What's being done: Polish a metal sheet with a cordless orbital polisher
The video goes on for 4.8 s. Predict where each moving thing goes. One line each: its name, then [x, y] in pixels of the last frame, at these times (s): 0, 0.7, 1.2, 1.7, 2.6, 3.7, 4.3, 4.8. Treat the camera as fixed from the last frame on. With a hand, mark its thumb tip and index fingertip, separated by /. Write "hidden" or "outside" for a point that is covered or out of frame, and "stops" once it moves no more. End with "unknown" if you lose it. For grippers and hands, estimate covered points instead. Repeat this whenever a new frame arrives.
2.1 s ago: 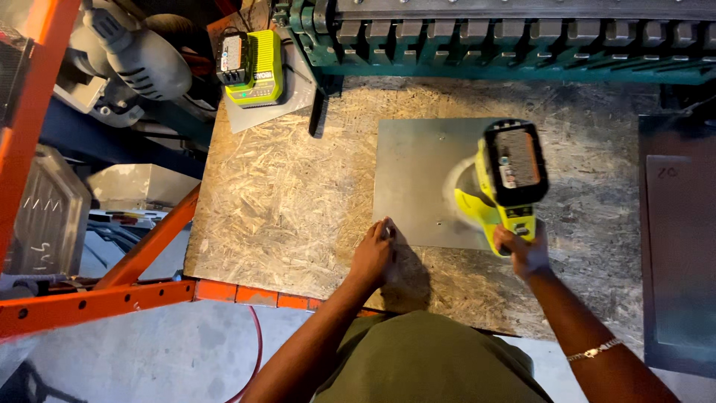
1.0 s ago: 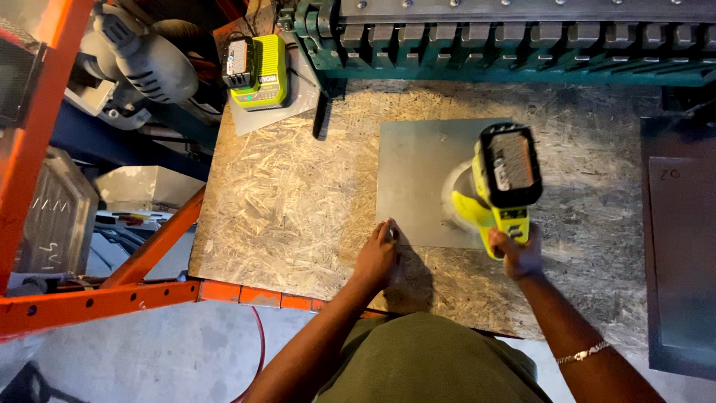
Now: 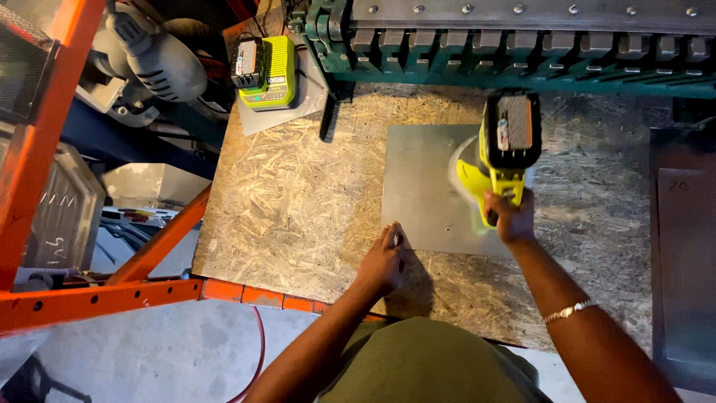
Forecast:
yellow-green cordless orbital polisher: [500, 160] [503, 186] [438, 186] [413, 150] [405, 161] [460, 177] [427, 181] [469, 171]
left hand: [401, 266]/[402, 240] [416, 238]/[406, 208] [414, 254]/[402, 239] [413, 270]/[408, 259] [410, 271]/[408, 257] [405, 268]/[395, 248] [407, 277]/[394, 248] [410, 264]/[396, 249]
right hand: [483, 188]/[498, 193] [492, 219]/[502, 228] [437, 224]/[458, 219] [403, 185]/[414, 195] [408, 195]/[416, 203] [456, 214]/[471, 214] [420, 220]/[439, 217] [463, 211]/[472, 216]

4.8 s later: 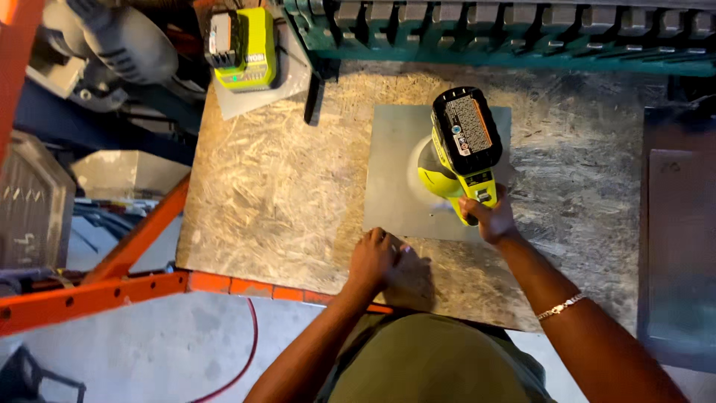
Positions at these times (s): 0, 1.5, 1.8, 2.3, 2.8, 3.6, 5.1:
yellow-green cordless orbital polisher: [460, 157] [497, 210] [500, 212] [489, 165] [424, 160] [386, 168] [380, 145]
left hand: [403, 254]/[388, 240] [397, 258]/[387, 245] [398, 258]/[390, 248] [402, 259]/[390, 247] [401, 263]/[390, 240] [401, 269]/[390, 245] [389, 235]/[390, 224]
right hand: [454, 198]/[464, 203] [488, 252]/[500, 247] [493, 246]/[491, 252] [472, 202]/[478, 223] [421, 203]/[439, 200] [386, 210]/[404, 209] [383, 186]/[393, 198]

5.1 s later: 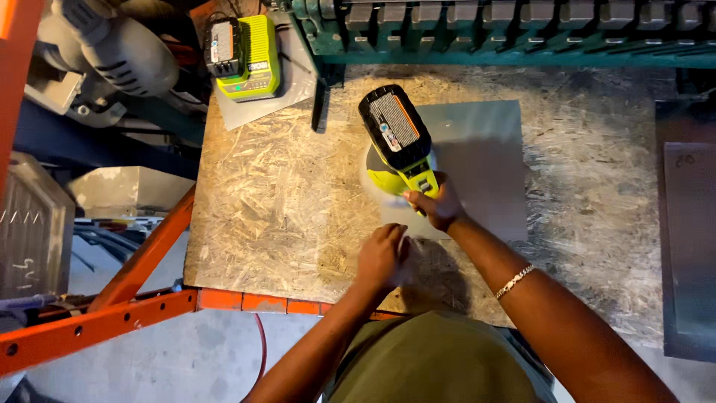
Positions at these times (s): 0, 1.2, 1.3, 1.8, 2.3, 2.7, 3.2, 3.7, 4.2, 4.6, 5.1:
yellow-green cordless orbital polisher: [398, 149] [411, 114] [412, 115] [413, 143] [396, 125] [404, 153] [485, 174] [503, 142] [479, 157] [445, 176] [404, 152]
left hand: [408, 241]/[408, 230] [424, 271]/[411, 233] [424, 273]/[411, 235] [422, 293]/[411, 253] [421, 292]/[411, 255] [417, 288]/[411, 255] [418, 288]/[411, 256] [418, 291]/[412, 260] [420, 292]/[412, 255] stops
right hand: [402, 191]/[412, 203] [407, 154]/[416, 166] [408, 157]/[417, 168] [405, 189]/[416, 198] [392, 169]/[402, 178] [405, 200]/[416, 204] [483, 213]/[503, 211] [487, 178]/[491, 191] [469, 193]/[482, 209] [437, 220]/[460, 214] [405, 201]/[416, 211]

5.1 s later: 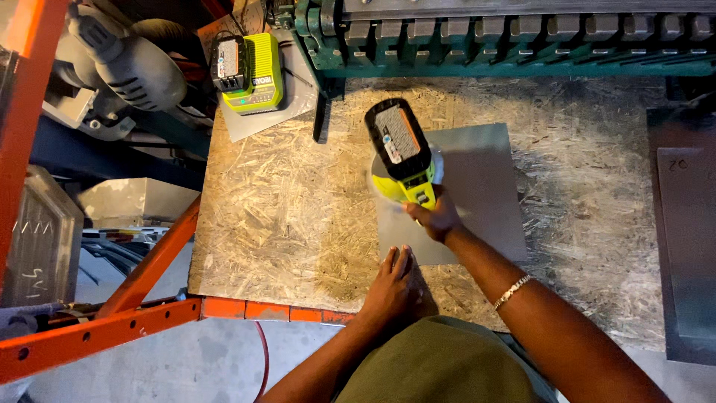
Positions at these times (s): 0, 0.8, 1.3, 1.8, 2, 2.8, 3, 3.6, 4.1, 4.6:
yellow-green cordless orbital polisher: [402, 159] [395, 147] [445, 182] [516, 146] [512, 137] [527, 211] [540, 235] [514, 222] [520, 163] [503, 136]
left hand: [420, 296]/[412, 259] [414, 289]/[413, 261] [417, 290]/[411, 259] [418, 293]/[413, 259] [412, 287]/[411, 258] [419, 284]/[410, 252] [419, 280]/[407, 248] [415, 283]/[408, 249] stops
right hand: [403, 206]/[414, 216] [397, 193]/[408, 201] [444, 227]/[466, 215] [495, 182]/[502, 191] [493, 170]/[495, 189] [525, 249]/[512, 260] [524, 283]/[524, 291] [498, 267]/[501, 275] [496, 197]/[507, 201] [483, 169]/[486, 186]

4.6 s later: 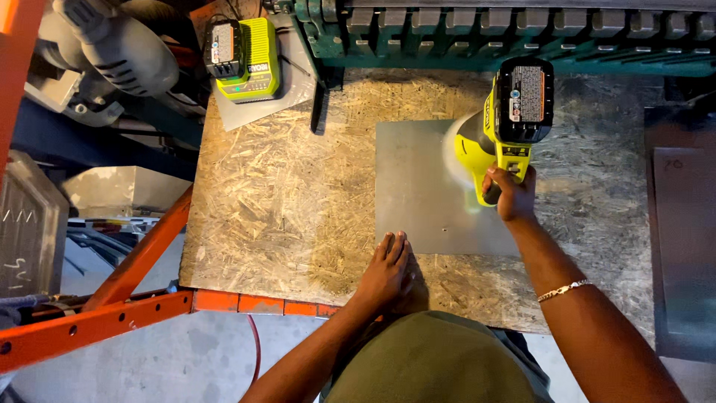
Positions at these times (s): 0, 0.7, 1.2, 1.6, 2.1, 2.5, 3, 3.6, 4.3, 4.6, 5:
yellow-green cordless orbital polisher: [507, 131] [517, 204] [518, 235] [494, 198] [479, 162] [415, 155] [399, 130] [401, 154] [492, 156] [501, 143] [458, 157]
right hand: [485, 164]/[487, 182] [498, 245]/[512, 250] [501, 283]/[503, 285] [481, 242]/[493, 242] [463, 199]/[468, 208] [407, 195]/[420, 208] [392, 172]/[399, 179] [400, 200]/[410, 208] [464, 195]/[478, 202] [480, 175]/[483, 190] [449, 199]/[461, 195]

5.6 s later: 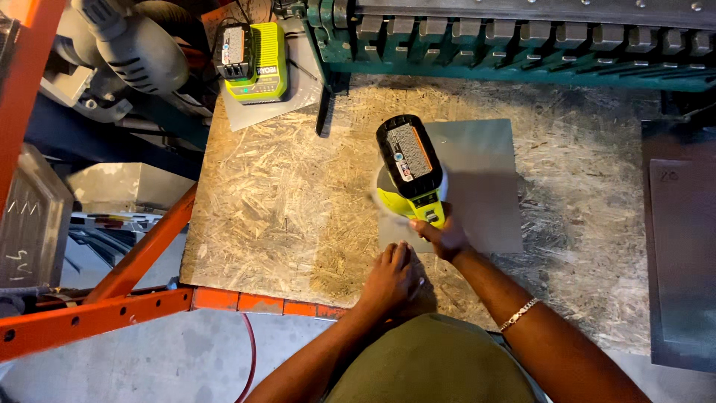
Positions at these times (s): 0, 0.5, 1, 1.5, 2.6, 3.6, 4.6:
yellow-green cordless orbital polisher: [411, 176] [491, 163] [510, 189] [461, 182] [406, 208] [402, 224] [472, 177]
left hand: [419, 283]/[409, 252] [416, 287]/[409, 258] [414, 281]/[411, 256] [424, 286]/[411, 256] [384, 243]/[372, 209] [377, 236]/[383, 216] [399, 251]/[396, 232]
right hand: [405, 219]/[422, 215] [480, 195]/[482, 203] [490, 223]/[495, 239] [451, 224]/[469, 216] [403, 256]/[416, 243] [405, 280]/[413, 266] [491, 215]/[484, 208]

